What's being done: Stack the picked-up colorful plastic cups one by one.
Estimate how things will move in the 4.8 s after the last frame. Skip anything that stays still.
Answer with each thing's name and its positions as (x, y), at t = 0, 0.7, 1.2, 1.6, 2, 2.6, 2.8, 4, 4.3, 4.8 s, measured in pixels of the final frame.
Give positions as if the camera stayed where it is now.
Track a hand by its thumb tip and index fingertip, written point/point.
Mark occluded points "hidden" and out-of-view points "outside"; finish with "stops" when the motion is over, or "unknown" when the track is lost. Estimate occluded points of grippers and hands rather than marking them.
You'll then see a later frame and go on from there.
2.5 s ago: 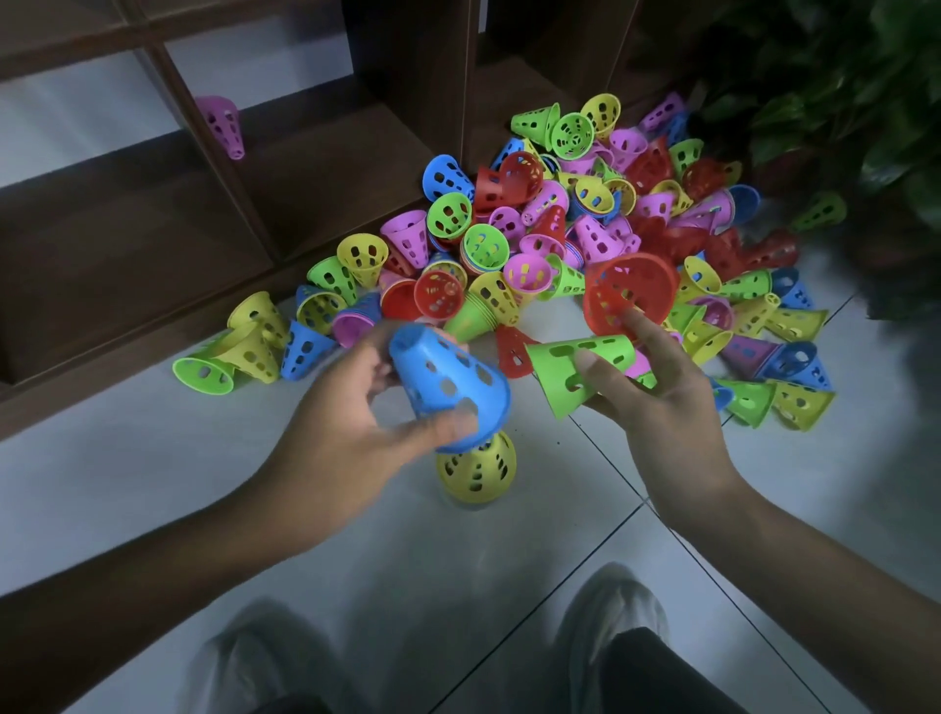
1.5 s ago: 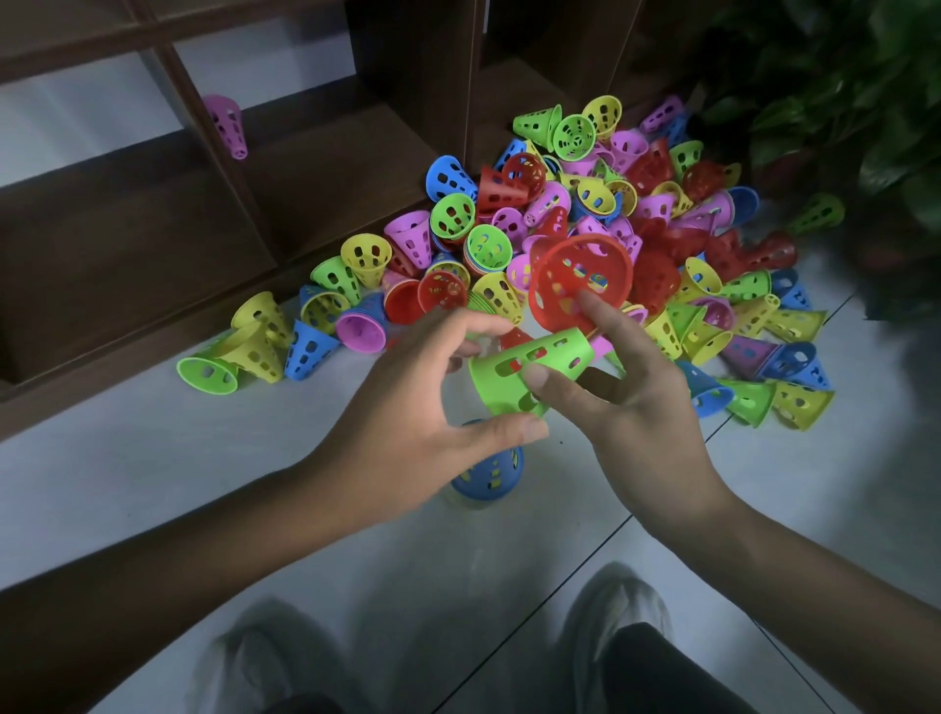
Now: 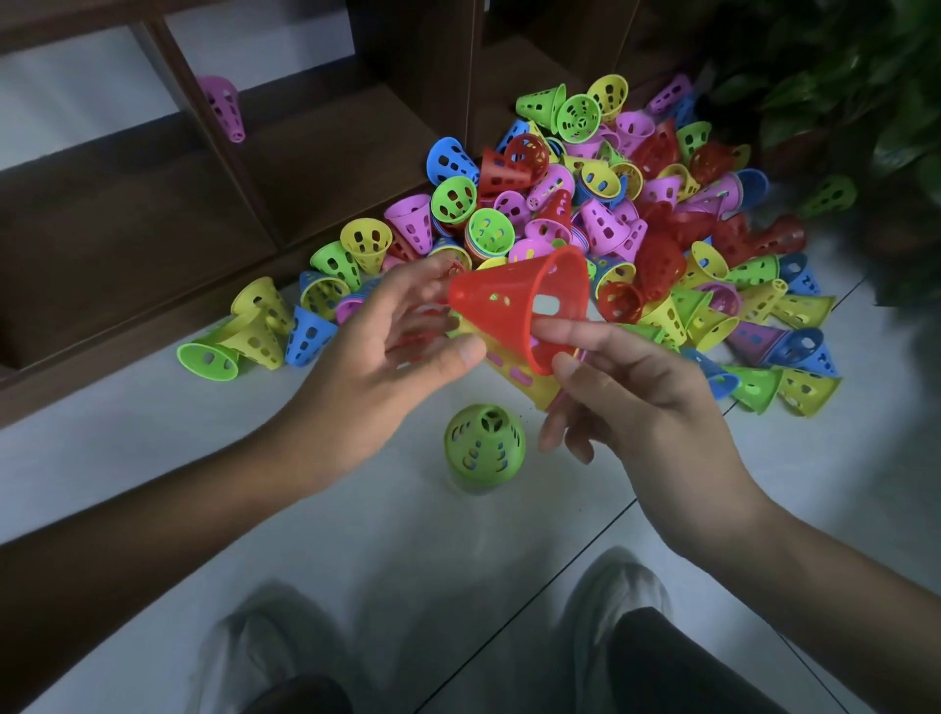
red cup: (522, 305) (440, 272) (466, 379) (487, 441) (489, 450) (489, 450) hidden hidden hidden hidden
yellow cup with pink cup inside: (515, 368) (515, 361) (628, 304) (596, 321) (487, 358) (464, 355) (494, 427) (487, 440) stops
red cup: hidden (420, 339) (420, 339) (420, 339) (420, 339) (420, 339) (420, 339) (410, 323) (413, 324) (418, 329)
nested green cups: (482, 308) (482, 308) (482, 308) (482, 308) (482, 308) (482, 308) (482, 308) (482, 308) (482, 308) (405, 212)
left hand: (485, 349)/(464, 267) (450, 286)/(428, 262) (480, 415)/(467, 341) (490, 473)/(498, 397) (519, 386)/(493, 287) (503, 407)/(494, 320) (529, 473)/(526, 387) (403, 335)/(397, 322) (423, 348)/(415, 309) (434, 336)/(410, 332)
right hand: (561, 361)/(537, 336) (568, 353)/(562, 313) (677, 303)/(679, 273) (638, 319)/(636, 289) (549, 352)/(537, 311) (585, 354)/(579, 320) (606, 362)/(599, 334) (502, 336)/(497, 301) (479, 319)/(489, 276) (476, 309)/(487, 292)

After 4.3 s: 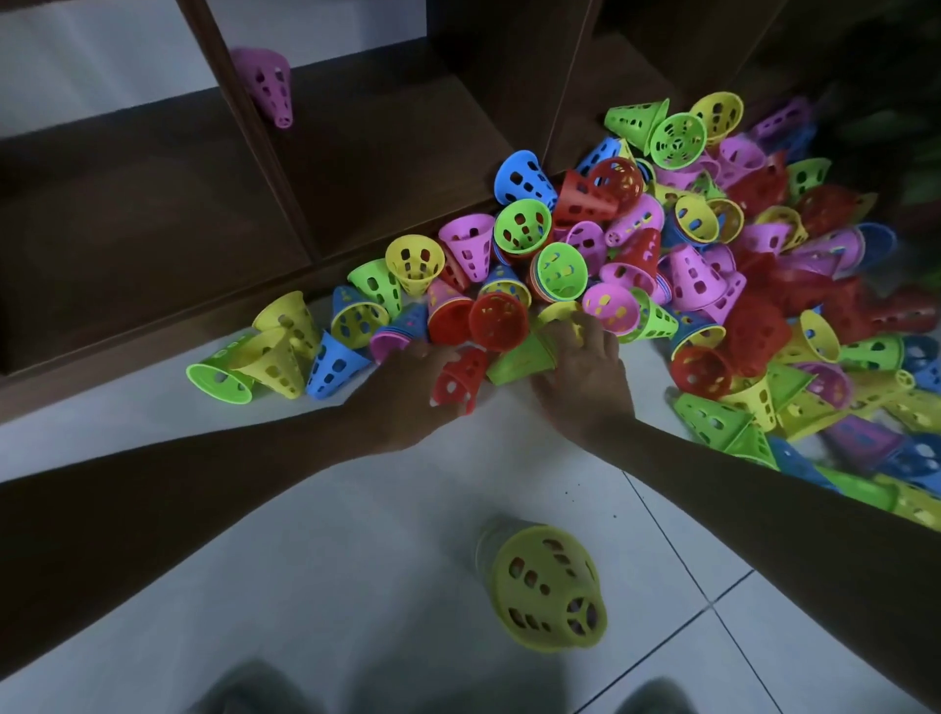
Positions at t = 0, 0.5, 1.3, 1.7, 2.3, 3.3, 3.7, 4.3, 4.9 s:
red cup: (459, 380) (464, 385) (460, 428) (462, 426) (601, 704) outside hidden hidden hidden
nested green cups: (522, 359) (520, 362) (534, 367) (568, 407) (699, 462) (680, 712) outside (527, 636) hidden
yellow cup: (560, 322) (560, 322) (569, 320) (610, 348) (723, 392) (719, 480) (738, 496) (613, 624) (525, 536)
left hand: (466, 405)/(462, 354) (480, 390)/(453, 381) (472, 437)/(442, 428) (462, 420)/(446, 419) (589, 706)/(584, 553) (666, 670)/(632, 492) outside/(590, 554) (585, 649)/(570, 533) (555, 609)/(530, 474)
right hand: (535, 375)/(553, 325) (531, 360)/(546, 338) (550, 373)/(569, 372) (587, 415)/(608, 412) (721, 455)/(713, 461) (732, 658)/(691, 596) (798, 586)/(804, 602) (674, 695)/(699, 628) (540, 575)/(521, 494)

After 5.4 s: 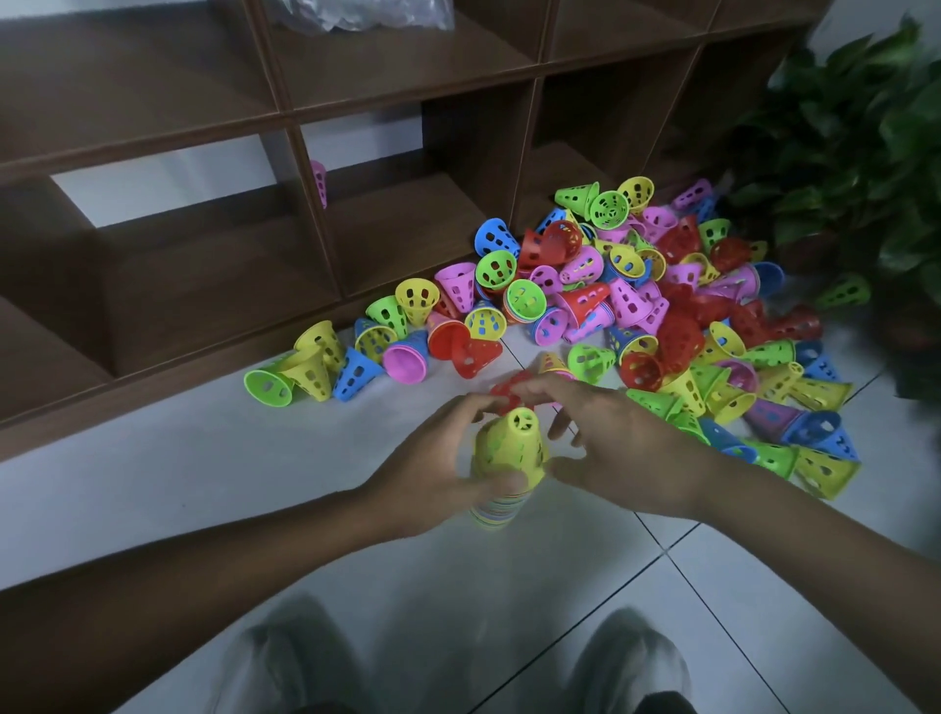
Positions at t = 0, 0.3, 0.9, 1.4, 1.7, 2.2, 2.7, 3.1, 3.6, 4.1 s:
nested blue and pink cups: (407, 358) (407, 358) (414, 351) (414, 376) (412, 384) (438, 369) (531, 348) (536, 395) (518, 442) hidden
yellow cup with pink cup inside: (551, 368) (551, 368) (551, 368) (549, 373) (558, 383) (562, 368) (583, 372) (583, 380) (575, 352) (513, 429)
left hand: (525, 475)/(511, 405) (423, 379)/(423, 373) (422, 352)/(408, 329) (430, 380)/(410, 358) (432, 390)/(409, 356) (453, 341)/(428, 334) (538, 371)/(513, 281) (545, 442)/(528, 321) (506, 477)/(507, 373) (409, 417)/(410, 388)
right hand: (544, 461)/(512, 395) (554, 407)/(536, 379) (550, 358)/(580, 362) (540, 380)/(560, 395) (552, 381)/(568, 401) (573, 356)/(557, 380) (597, 359)/(567, 378) (593, 362)/(558, 379) (596, 361)/(554, 366) (503, 492)/(526, 404)

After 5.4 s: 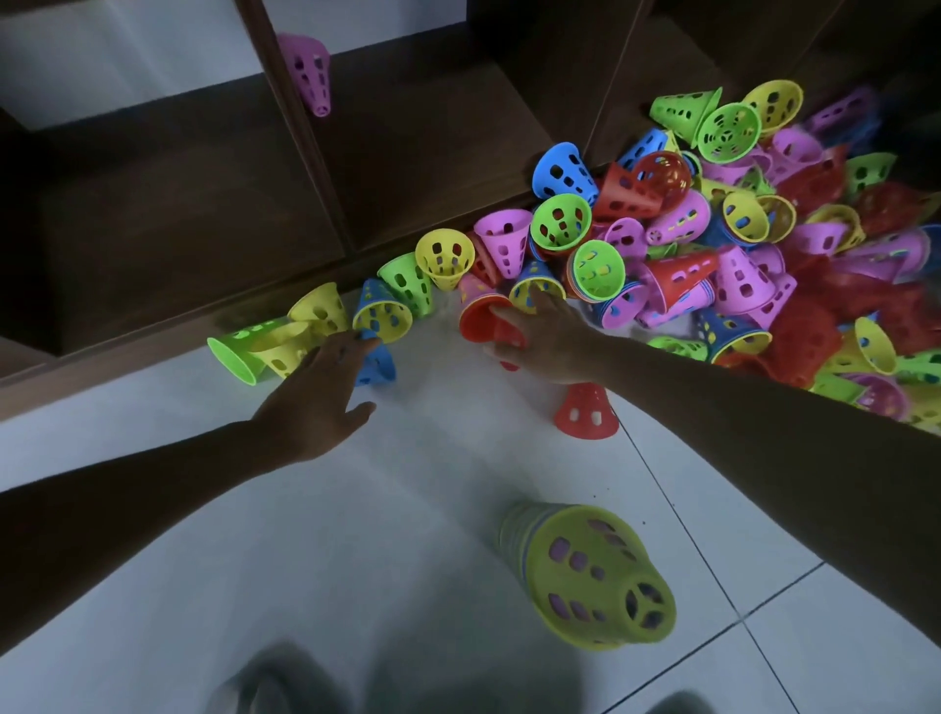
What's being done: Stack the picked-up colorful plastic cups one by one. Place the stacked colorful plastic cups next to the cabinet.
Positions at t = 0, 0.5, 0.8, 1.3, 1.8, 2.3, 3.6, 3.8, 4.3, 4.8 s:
tall stack of colorful cups: (556, 556) (556, 556) (556, 556) (556, 556) (556, 556) (556, 556) (556, 556) (556, 556) (549, 567) (435, 504)
blue cup: (375, 365) (380, 390) (382, 399) (387, 390) (402, 389) (432, 392) (637, 674) hidden hidden hidden
blue cup with yellow cup inside: (537, 287) (537, 287) (537, 287) (518, 282) (503, 320) (580, 346) (787, 624) (629, 615) (596, 556) (432, 472)
nested pink and red cups: (484, 312) (488, 311) (498, 314) (496, 307) (429, 335) stops
left hand: (372, 408)/(372, 339) (381, 420)/(376, 377) (386, 426)/(379, 383) (395, 418)/(386, 376) (415, 419)/(406, 367) (443, 414)/(435, 341) (630, 664)/(649, 559) (612, 669)/(628, 528) (621, 645)/(634, 531) (459, 558)/(444, 448)
right hand: (486, 345)/(492, 303) (477, 338)/(496, 310) (490, 341)/(508, 316) (494, 334)/(510, 305) (507, 345)/(509, 300) (573, 398)/(596, 349) outside/(852, 628) (688, 705)/(641, 574) (605, 675)/(608, 558) (431, 594)/(451, 440)

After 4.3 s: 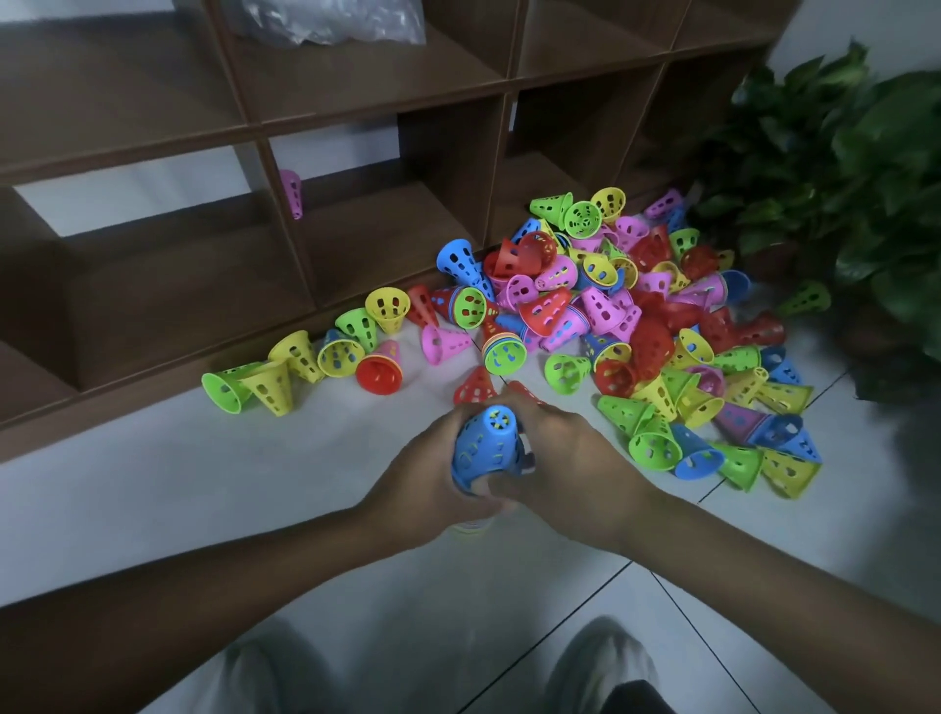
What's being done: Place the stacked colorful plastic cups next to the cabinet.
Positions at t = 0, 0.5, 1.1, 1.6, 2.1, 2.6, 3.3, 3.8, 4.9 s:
tall stack of colorful cups: (473, 501) (387, 467) (159, 430) (64, 392) (48, 388) (49, 399) (28, 385) stops
blue cup with yellow cup inside: (487, 449) (372, 416) (87, 357) outside outside outside stops
green cup: (226, 389) (226, 389) (226, 389) (226, 389) (226, 389) (226, 389) (246, 380) (274, 421) (310, 439)
yellow cup: (271, 386) (271, 386) (271, 386) (271, 386) (271, 386) (271, 386) (271, 386) (288, 385) (320, 393)
left hand: (506, 500)/(503, 421) (399, 462)/(386, 389) (157, 404)/(112, 355) (81, 359)/(15, 323) (56, 353)/(11, 323) (61, 365)/outside (258, 377)/(231, 347) (296, 407)/(271, 399) (292, 452)/(281, 412)
right hand: (482, 484)/(482, 425) (381, 475)/(392, 389) (339, 434)/(340, 402) (303, 406)/(302, 377) (317, 366)/(321, 342) (314, 372)/(316, 350) (286, 390)/(311, 351) (276, 404)/(293, 383) (316, 403)/(316, 368)

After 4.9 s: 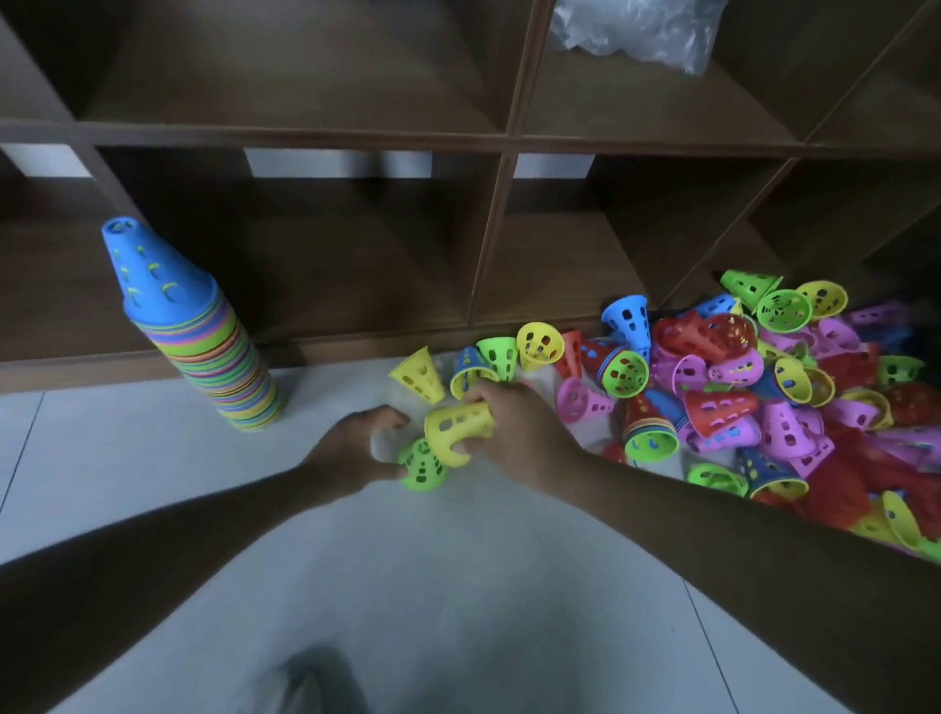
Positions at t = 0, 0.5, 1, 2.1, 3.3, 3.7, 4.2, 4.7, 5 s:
yellow cup: (457, 430) (430, 482) (444, 484) hidden hidden hidden hidden hidden hidden
yellow cup: (419, 374) (419, 374) (438, 386) (446, 468) hidden hidden hidden hidden hidden
nested pink and red cups: (514, 403) (514, 403) (514, 403) (528, 464) (449, 514) stops
blue cup with yellow cup inside: (472, 374) (472, 374) (472, 374) (472, 374) (472, 374) (472, 374) (472, 377) (452, 417) (442, 421)
left hand: (407, 478)/(405, 427) (386, 412)/(395, 393) (418, 385)/(454, 358) (456, 481)/(447, 445) (388, 477)/(392, 468) (401, 446)/(405, 439) (489, 367)/(479, 358) (465, 415)/(443, 388) (454, 426)/(426, 399)
right hand: (456, 447)/(464, 404) (433, 489)/(429, 454) (523, 380)/(560, 382) (547, 435)/(524, 459) (417, 543)/(463, 486) (469, 515)/(485, 483) (529, 418)/(537, 398) (510, 362)/(547, 326) (509, 360)/(547, 324)

